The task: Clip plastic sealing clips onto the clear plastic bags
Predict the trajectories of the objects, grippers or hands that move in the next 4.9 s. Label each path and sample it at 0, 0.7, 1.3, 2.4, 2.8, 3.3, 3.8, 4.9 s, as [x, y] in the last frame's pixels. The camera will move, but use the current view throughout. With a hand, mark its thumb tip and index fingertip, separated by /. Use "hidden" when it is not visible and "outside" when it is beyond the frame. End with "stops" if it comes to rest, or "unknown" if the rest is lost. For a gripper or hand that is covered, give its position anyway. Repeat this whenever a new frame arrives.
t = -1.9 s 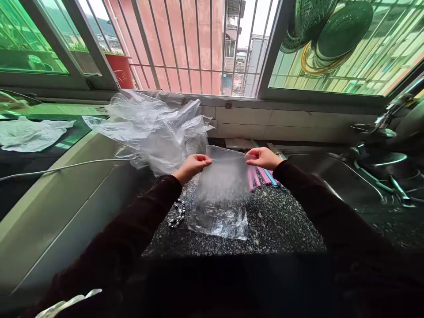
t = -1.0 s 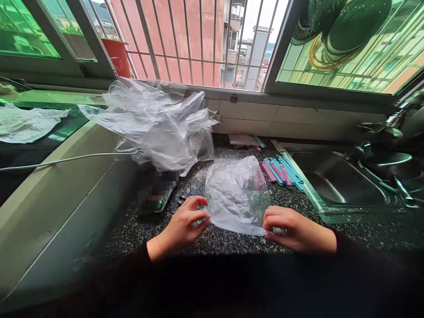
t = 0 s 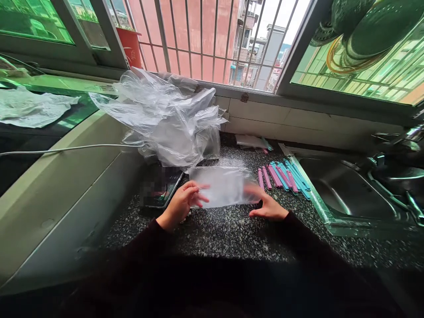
clear plastic bag: [223, 186] [227, 191] [237, 191] [235, 193] [238, 194] [236, 196] [232, 198] [232, 197]
left hand: [201, 188]/[196, 191] [206, 185]/[206, 185] [218, 208]/[219, 187] [214, 204]/[220, 189] [212, 205]/[219, 200] [214, 206]/[220, 201] [213, 205]/[216, 208] [209, 203]/[215, 205]
right hand: [249, 215]/[242, 191] [251, 200]/[254, 205] [261, 198]/[264, 205] [263, 199]/[267, 204] [264, 196]/[268, 197] [248, 215]/[252, 218] [246, 216]/[247, 207] [258, 207]/[254, 207]

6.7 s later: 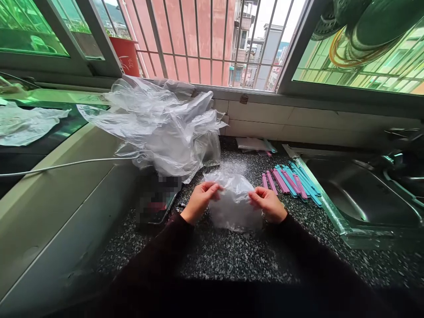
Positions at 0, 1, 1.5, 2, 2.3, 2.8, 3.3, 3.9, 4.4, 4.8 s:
clear plastic bag: [233, 201] [235, 227] [233, 226] [234, 225] [234, 226] [236, 195] [232, 202] stops
left hand: [220, 183]/[221, 187] [221, 184]/[219, 190] [223, 187]/[220, 194] [228, 191]/[224, 199] [227, 191]/[223, 195] [219, 188]/[216, 190] [241, 241]/[241, 226] [220, 224]/[224, 227] [218, 212]/[217, 214] [216, 198]/[215, 197]
right hand: [249, 192]/[254, 198] [254, 187]/[254, 190] [250, 188]/[255, 194] [243, 188]/[240, 183] [236, 193]/[239, 197] [253, 181]/[258, 184] [248, 187]/[252, 192] [261, 218]/[253, 203] [258, 207]/[256, 209] [254, 197]/[259, 204]

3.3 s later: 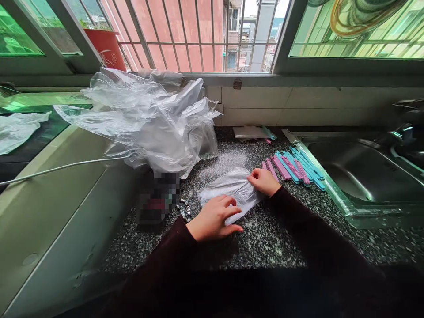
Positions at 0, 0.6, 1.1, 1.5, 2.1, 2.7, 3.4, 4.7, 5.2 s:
clear plastic bag: [231, 193] [233, 193] [234, 194] [233, 192] [233, 189] [228, 188] [234, 192] [226, 215] [233, 223]
left hand: [242, 230]/[242, 216] [220, 215]/[225, 218] [217, 204]/[216, 206] [214, 190]/[213, 190] [223, 201]/[228, 196] [225, 203]/[225, 191] [233, 194]/[231, 195] [217, 179]/[219, 184] [237, 199]/[238, 198]
right hand: [247, 177]/[251, 181] [262, 206]/[253, 192] [259, 196]/[256, 198] [254, 186]/[260, 192] [260, 179]/[258, 177] [254, 189]/[253, 192] [261, 186]/[243, 178] [229, 211]/[236, 215] [242, 183]/[246, 189]

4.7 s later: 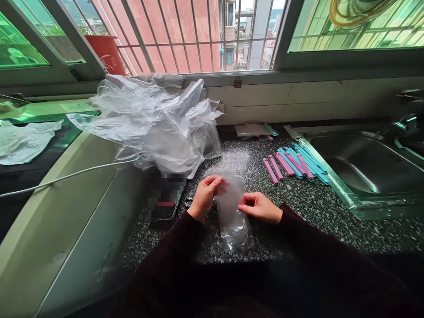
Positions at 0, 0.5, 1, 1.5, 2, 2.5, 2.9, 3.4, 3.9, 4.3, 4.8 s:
clear plastic bag: [233, 212] [240, 219] [235, 215] [232, 211] [230, 212] [228, 212] stops
pink sealing clip: [270, 170] [270, 170] [270, 170] [270, 170] [269, 171] [262, 167] [240, 177] [232, 186] [231, 184] stops
left hand: [223, 178]/[225, 182] [243, 196]/[244, 196] [236, 188]/[238, 192] [230, 184]/[229, 186] [228, 183]/[230, 184] [228, 185]/[229, 184] [229, 187]/[229, 184] [231, 186]/[231, 189] [222, 179]/[219, 186] [215, 172]/[227, 186] [210, 171]/[227, 184]
right hand: [235, 208]/[242, 211] [247, 181]/[251, 187] [245, 186]/[244, 187] [237, 200]/[240, 202] [273, 176]/[278, 178] [269, 176]/[273, 178] [254, 185]/[255, 186] [249, 191]/[250, 191] [250, 189]/[251, 183] [249, 191]/[248, 189] [251, 189]/[250, 188]

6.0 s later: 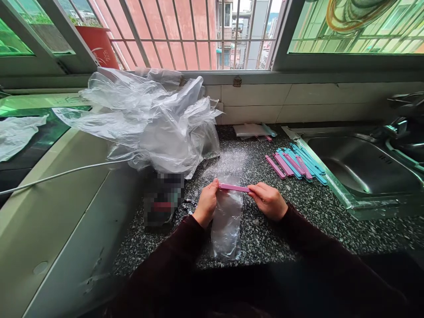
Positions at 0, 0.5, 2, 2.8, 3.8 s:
pink sealing clip: [234, 187] [233, 187] [237, 185] [252, 184] [254, 184]
right hand: [250, 191]/[245, 191] [250, 191]/[245, 189] [255, 189]/[250, 185] [256, 189]/[253, 182] [256, 187]/[253, 182]

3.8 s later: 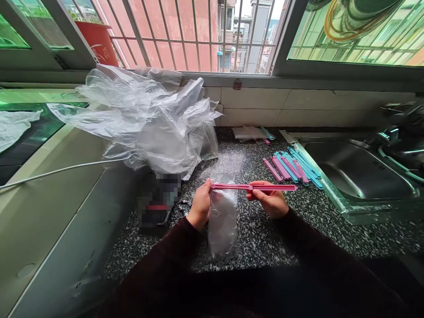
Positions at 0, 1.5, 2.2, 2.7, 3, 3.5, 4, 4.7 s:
clear plastic bag: [223, 218] [220, 219] [227, 222] [225, 225] stops
pink sealing clip: [252, 186] [250, 192] [256, 182] [250, 191] [250, 192] [248, 191] [245, 192] [240, 192]
left hand: [211, 176]/[213, 189] [213, 175]/[217, 191] [231, 194]/[231, 193] [229, 189]/[231, 195] [229, 187]/[230, 189] [233, 194]/[236, 193] [228, 187]/[226, 191] [228, 187]/[226, 195]
right hand: [253, 190]/[250, 185] [247, 194]/[248, 192] [253, 185]/[254, 183] [248, 192]/[248, 191] [247, 193]/[247, 192] [246, 193]/[245, 192] [245, 195]/[244, 192] [251, 196]/[248, 190]

